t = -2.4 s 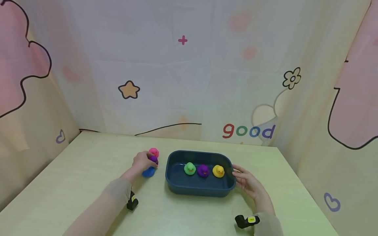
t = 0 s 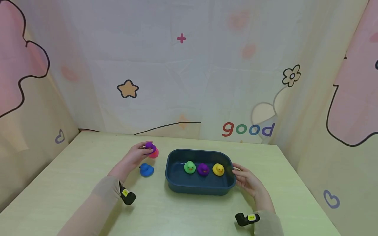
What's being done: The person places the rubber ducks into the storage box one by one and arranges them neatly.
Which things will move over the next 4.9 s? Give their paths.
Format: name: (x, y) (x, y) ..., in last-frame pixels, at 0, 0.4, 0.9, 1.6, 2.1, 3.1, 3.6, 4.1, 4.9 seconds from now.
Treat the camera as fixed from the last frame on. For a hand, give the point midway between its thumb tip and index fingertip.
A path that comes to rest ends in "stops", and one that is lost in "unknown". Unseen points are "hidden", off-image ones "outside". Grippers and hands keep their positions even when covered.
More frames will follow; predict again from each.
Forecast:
purple rubber duck: (151, 147) (164, 142) (190, 143) (216, 167) (220, 177) (221, 183) stops
left hand: (157, 144) (170, 139) (195, 141) (220, 164) (224, 176) (220, 180) (219, 173) (191, 146) (158, 142)

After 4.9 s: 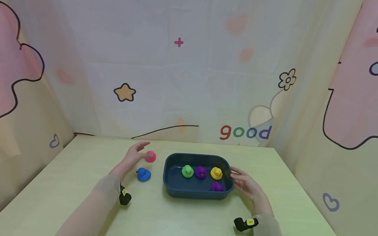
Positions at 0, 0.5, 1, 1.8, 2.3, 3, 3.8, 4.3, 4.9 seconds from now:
pink rubber duck: (151, 157) (151, 157) (151, 156) (148, 152) (145, 149) (153, 145) (177, 148) (191, 162) (203, 177)
left hand: (155, 146) (157, 151) (158, 153) (155, 149) (152, 146) (159, 143) (181, 145) (195, 160) (207, 175)

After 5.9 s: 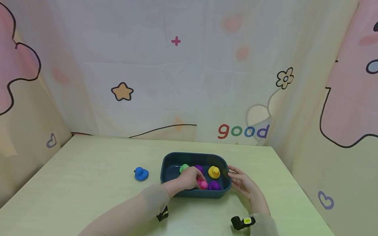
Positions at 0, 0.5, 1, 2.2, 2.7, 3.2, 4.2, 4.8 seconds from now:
left hand: (205, 180) (201, 179) (186, 168) (147, 157) (147, 163) (149, 167) stops

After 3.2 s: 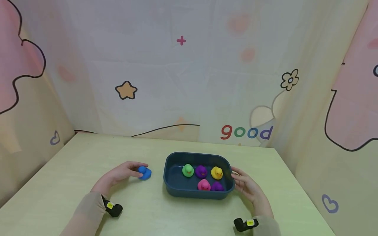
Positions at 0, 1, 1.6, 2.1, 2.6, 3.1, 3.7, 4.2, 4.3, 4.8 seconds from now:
blue rubber duck: (145, 173) (143, 170) (143, 171) (143, 171) (144, 171) (142, 167) (140, 164) (143, 161) (144, 160) (167, 154)
left hand: (151, 166) (149, 165) (151, 167) (149, 169) (152, 167) (150, 164) (148, 161) (150, 157) (151, 156) (172, 151)

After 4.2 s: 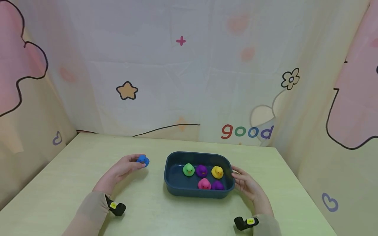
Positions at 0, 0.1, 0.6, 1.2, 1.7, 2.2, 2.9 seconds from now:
blue rubber duck: (144, 161) (144, 159) (168, 153) (189, 170) (191, 178) (191, 181) (192, 183)
left hand: (150, 157) (151, 155) (172, 150) (194, 168) (196, 176) (195, 179) (195, 180)

